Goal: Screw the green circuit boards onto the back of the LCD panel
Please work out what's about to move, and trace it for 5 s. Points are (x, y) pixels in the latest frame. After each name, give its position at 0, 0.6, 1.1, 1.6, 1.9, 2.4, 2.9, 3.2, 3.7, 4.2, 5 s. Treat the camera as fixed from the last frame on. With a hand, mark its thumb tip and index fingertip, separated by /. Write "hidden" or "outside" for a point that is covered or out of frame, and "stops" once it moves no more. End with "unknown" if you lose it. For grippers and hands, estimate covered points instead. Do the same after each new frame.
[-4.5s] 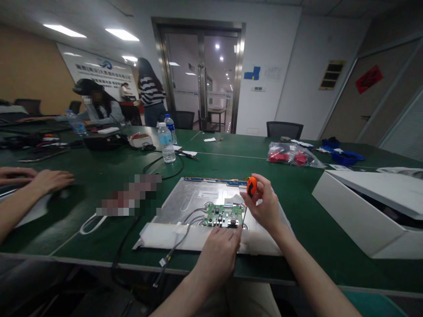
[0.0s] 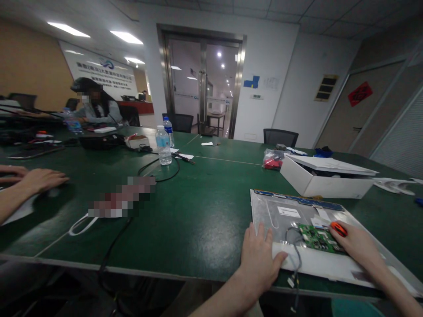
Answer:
orange and black screwdriver: (339, 229) (359, 233) (388, 257) (387, 248) (349, 224) (341, 222) (360, 237) (374, 248) (344, 227) (326, 237) (390, 240)
silver LCD panel: (317, 234) (326, 233) (331, 233) (335, 234) (350, 235) (354, 237) (359, 237) (359, 237) (369, 242) (374, 241) (409, 235)
green circuit board with cables: (321, 240) (335, 238) (341, 238) (345, 239) (350, 240) (355, 240) (360, 240) (359, 240) (395, 248) (388, 248) hidden
left hand: (287, 254)/(271, 230) (304, 251)/(284, 229) (311, 251)/(290, 229) (318, 254)/(293, 230) (333, 271)/(308, 241) (337, 277)/(315, 245) (334, 282)/(320, 242) (332, 283)/(317, 247) (335, 286)/(331, 255) (315, 243)/(319, 233) (264, 272)/(267, 260)
right hand: (329, 227)/(331, 231) (348, 232)/(348, 233) (368, 253)/(372, 257) (372, 245)/(375, 251) (339, 223)/(346, 226) (335, 223)/(334, 224) unknown

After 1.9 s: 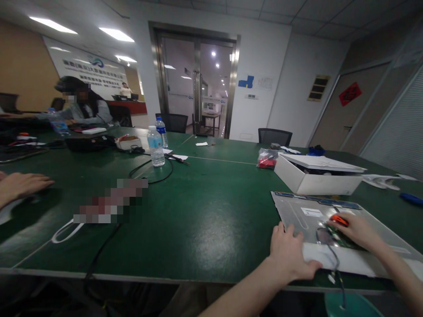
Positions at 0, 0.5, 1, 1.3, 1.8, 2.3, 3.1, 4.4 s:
orange and black screwdriver: (340, 220) (333, 218) (351, 233) (363, 243) (335, 224) (318, 234) (378, 234) (161, 295)
silver LCD panel: (340, 232) (345, 233) (349, 233) (349, 233) (359, 237) (363, 236) (396, 229) (253, 248)
green circuit board with cables: (341, 236) (345, 236) (349, 235) (349, 235) (382, 242) (376, 242) hidden (256, 254)
left hand: (324, 267)/(301, 238) (328, 273)/(308, 242) (326, 277)/(313, 239) (323, 279)/(309, 244) (327, 282)/(323, 252) (308, 240)/(311, 231) (258, 271)/(261, 259) (185, 221)/(193, 229)
right hand: (330, 220)/(337, 223) (327, 220)/(326, 221) unknown

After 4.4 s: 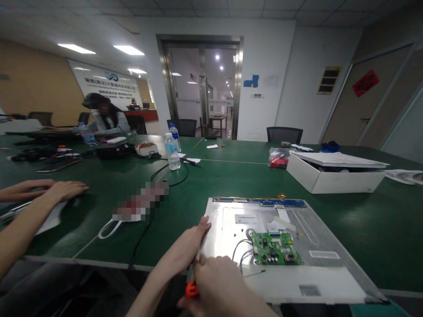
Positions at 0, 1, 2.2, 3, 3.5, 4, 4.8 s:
orange and black screwdriver: (192, 284) (291, 252) (258, 225) (217, 209) (246, 218) (258, 250) (257, 244)
silver LCD panel: (272, 244) (226, 236) stops
green circuit board with cables: (276, 249) (227, 241) (228, 241) (228, 241) (228, 241) (227, 239) (228, 232)
left hand: (207, 219)/(213, 226) (185, 231)/(185, 217) (201, 221)/(205, 225) (200, 219)/(207, 221) (194, 232)/(201, 230) (200, 236)/(208, 235) (206, 230)/(207, 233)
right hand: (178, 311)/(196, 281) (281, 248)/(279, 237) (254, 227)/(253, 230) (214, 215)/(216, 214) (243, 218)/(237, 219) (254, 241)/(244, 239) (251, 240)/(242, 232)

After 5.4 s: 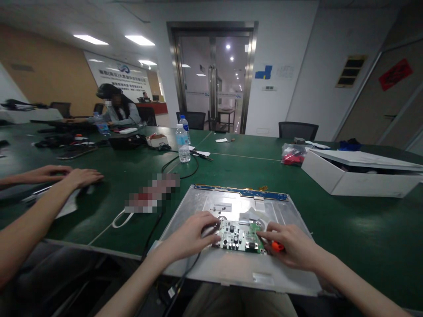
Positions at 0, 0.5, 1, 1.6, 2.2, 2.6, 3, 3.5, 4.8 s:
orange and black screwdriver: (278, 247) (285, 257) (294, 238) (268, 185) (260, 185) (257, 186) (254, 186) (259, 180) (261, 174)
silver LCD panel: (238, 231) (239, 230) (247, 218) stops
green circuit board with cables: (241, 237) (241, 236) (250, 224) stops
left hand: (219, 238)/(222, 227) (216, 246)/(221, 227) (231, 233)/(233, 217) (221, 205)/(224, 201) (229, 203)/(230, 204) (232, 205)/(232, 206) (234, 211)/(233, 210) stops
right hand: (268, 246)/(257, 238) (280, 253)/(268, 242) (285, 235)/(276, 227) (267, 166)/(255, 176) (264, 173)/(253, 180) (262, 173)/(251, 182) (259, 172)/(249, 183) (260, 172)/(258, 178) (254, 173)/(256, 179)

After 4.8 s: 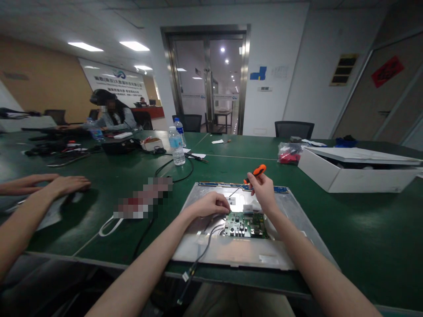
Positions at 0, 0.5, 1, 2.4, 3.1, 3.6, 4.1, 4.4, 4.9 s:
orange and black screwdriver: (254, 174) (249, 175) (239, 179) (234, 181) stops
left hand: (229, 214)/(229, 214) (228, 214)/(228, 214) (227, 214)/(227, 214) (226, 214)/(228, 215) (226, 214)/(227, 216) (226, 214)/(227, 214) (222, 201)/(224, 203) (226, 209)/(227, 210) (224, 212)/(227, 214)
right hand: (247, 174)/(250, 180) (242, 179)/(253, 162) (233, 187)/(239, 167) (229, 187)/(234, 169) stops

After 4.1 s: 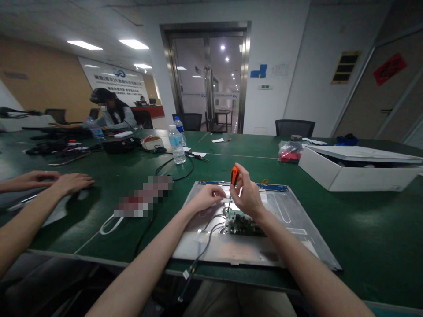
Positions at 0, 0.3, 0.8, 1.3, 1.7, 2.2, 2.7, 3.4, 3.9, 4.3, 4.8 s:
left hand: (223, 200)/(225, 202) (227, 208)/(227, 209) (225, 211)/(228, 212) stops

